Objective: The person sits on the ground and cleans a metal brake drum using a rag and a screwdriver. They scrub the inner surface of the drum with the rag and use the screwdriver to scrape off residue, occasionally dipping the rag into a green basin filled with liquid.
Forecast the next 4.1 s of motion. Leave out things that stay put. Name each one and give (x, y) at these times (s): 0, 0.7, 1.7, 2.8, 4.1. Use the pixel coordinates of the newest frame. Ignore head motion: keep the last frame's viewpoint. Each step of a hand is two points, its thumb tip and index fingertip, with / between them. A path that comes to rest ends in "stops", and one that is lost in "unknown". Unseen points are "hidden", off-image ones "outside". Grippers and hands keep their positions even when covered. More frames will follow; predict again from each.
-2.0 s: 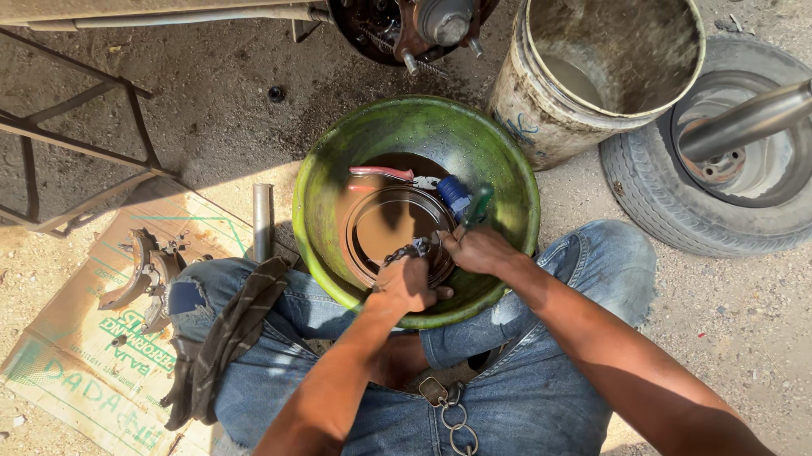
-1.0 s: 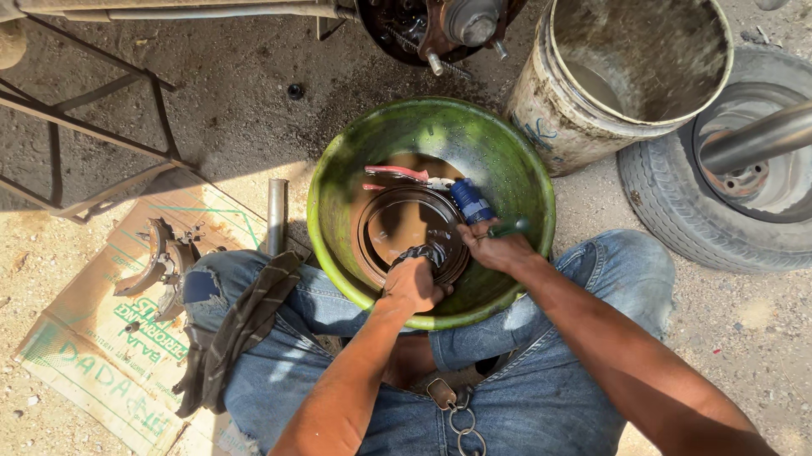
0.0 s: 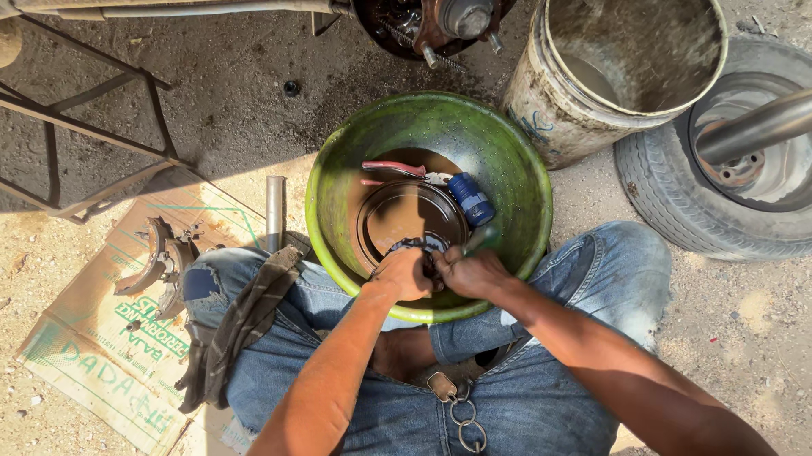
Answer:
small dark rag: (412, 244) (406, 245) (407, 245) (416, 247) (395, 241)
green-handled screwdriver: (468, 247) (475, 250) (479, 265) (473, 274) (455, 231)
right hand: (438, 243)/(459, 259) (437, 244)/(455, 262) (450, 269)/(479, 272) (455, 260)/(468, 264) (438, 247)/(449, 259)

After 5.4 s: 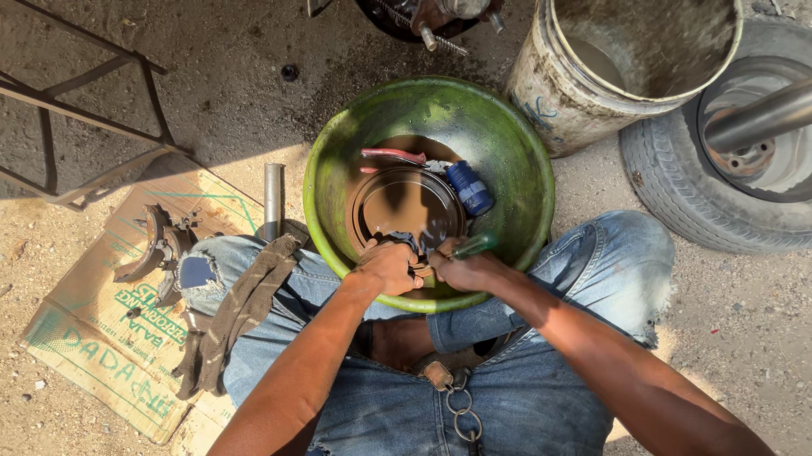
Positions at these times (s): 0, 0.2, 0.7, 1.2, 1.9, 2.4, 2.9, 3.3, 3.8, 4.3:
green-handled screwdriver: (461, 251) (483, 221) (464, 258) (477, 224) (473, 207) (452, 237) (462, 252) (466, 227) (485, 202) (478, 232)
left hand: (421, 287)/(413, 265) (422, 285)/(416, 265) (421, 284)/(411, 263) (425, 282)/(415, 261) (426, 281)/(417, 265) (441, 277)/(426, 248) (436, 279)/(411, 257) (436, 279)/(410, 256) (443, 275)/(421, 258) (441, 273)/(415, 260)
right hand: (441, 253)/(455, 272) (447, 238)/(462, 253) (439, 247)/(456, 264) (444, 242)/(456, 255) (445, 231)/(459, 247) (445, 236)/(453, 244) (447, 240)/(456, 247) (446, 234)/(456, 249) (449, 223)/(456, 257) (439, 231)/(464, 253)

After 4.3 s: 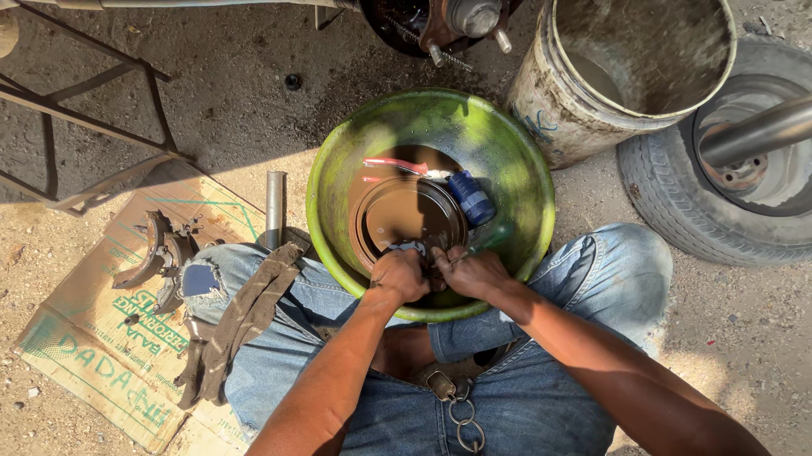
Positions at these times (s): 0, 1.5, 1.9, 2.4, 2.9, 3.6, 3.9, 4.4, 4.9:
small dark rag: (409, 248) (404, 249) (406, 246) (406, 248) (425, 246) (410, 244) stops
green-handled screwdriver: (480, 246) (441, 244) (469, 261) (470, 218) (472, 233) (457, 232) (461, 233) (458, 248) (475, 230)
left hand: (442, 287)/(416, 273) (429, 294)/(408, 276) (440, 294)/(426, 273) (444, 296)/(431, 274) (457, 293)/(444, 261) (433, 295)/(425, 278) (427, 302)/(409, 287) (434, 298)/(426, 278) (481, 253)/(474, 235)
right hand: (441, 244)/(465, 267) (442, 252)/(460, 270) (446, 253)/(460, 263) (456, 247)/(469, 260) (449, 246)/(467, 262) (446, 252)/(465, 274) (448, 247)/(463, 266) (440, 251)/(458, 270) (458, 263)/(461, 254)

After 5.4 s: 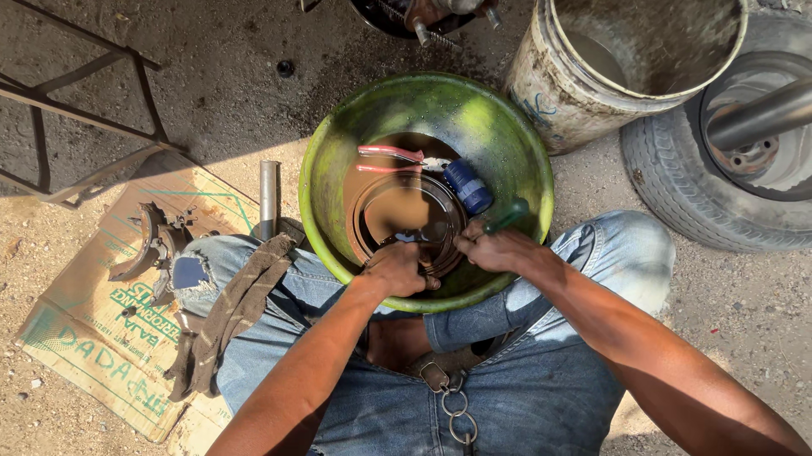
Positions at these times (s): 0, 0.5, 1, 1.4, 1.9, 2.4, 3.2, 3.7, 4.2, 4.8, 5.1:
round metal brake drum: (407, 225) (410, 227) (409, 224) (406, 222) (405, 225) (409, 225) (409, 229) (406, 227) (426, 182) (428, 184) (409, 187)
small dark rag: (405, 238) (406, 235) (399, 231) (387, 231) (386, 238) (405, 236) (429, 223) (429, 223) hidden hidden hidden
green-handled screwdriver: (491, 225) (475, 248) (466, 212) (475, 215) (476, 266) (467, 227) (488, 165) (457, 181) stops
blue plastic cup: (468, 187) (468, 187) (468, 187) (468, 187) (468, 187) (468, 187) (468, 187) (468, 187) (477, 169) (495, 174) (572, 59)
left hand: (440, 289)/(422, 265) (439, 287)/(425, 263) (439, 285)/(415, 263) (439, 280)/(426, 259) (434, 286)/(420, 262) (434, 284)/(418, 256) (409, 280)/(406, 262) (371, 213)/(350, 197) (425, 202)/(430, 157) (442, 184)/(417, 175) (413, 162)/(396, 157)
right hand: (456, 246)/(473, 252) (457, 240)/(468, 243) (439, 228)/(451, 244) (443, 241)/(463, 263) (444, 250)/(462, 262) (452, 240)/(470, 260) (457, 185)/(482, 207) (463, 219)/(489, 214) (488, 186)/(497, 147) (527, 189)/(499, 151) (558, 109)/(585, 10)

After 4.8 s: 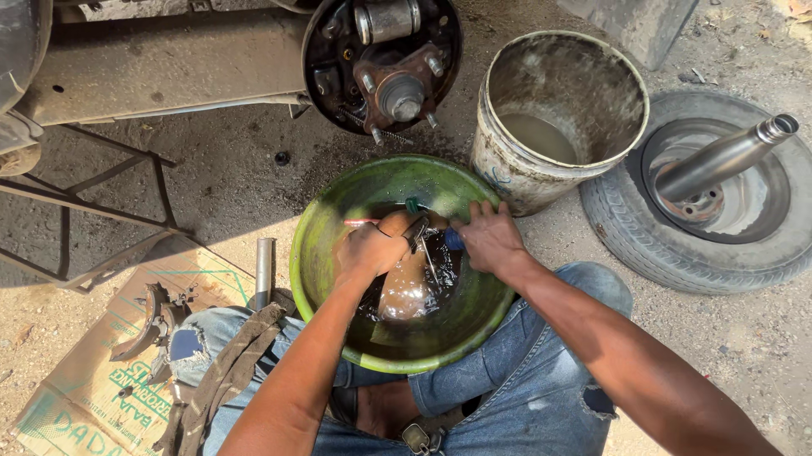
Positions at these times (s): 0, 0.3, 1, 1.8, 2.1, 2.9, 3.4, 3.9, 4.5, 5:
round metal brake drum: (395, 251) (378, 254) (385, 246) (384, 246) (382, 247) (390, 261) (377, 250) (379, 255) (403, 242) (378, 248)
blue plastic cup: (457, 237) (500, 143) hidden hidden (518, 114) (415, 244) (442, 282) (492, 232) (438, 308) (438, 308)
left hand: (405, 250)/(385, 243) (379, 233)/(367, 227) (388, 224)/(358, 221) (395, 226)/(367, 226) (389, 237)/(366, 212) (351, 242)/(370, 242) (362, 236)/(363, 236) (383, 237)/(379, 197) (396, 271)/(408, 194) (396, 265)/(390, 205)
right hand: (485, 249)/(458, 216) (494, 183)/(502, 107) (536, 165)/(524, 157) (512, 155)/(507, 151) (531, 121)/(526, 119) (394, 206)/(387, 204) (407, 274)/(420, 250) (440, 223)/(462, 189) (504, 257)/(516, 241) (606, 418)/(631, 392)

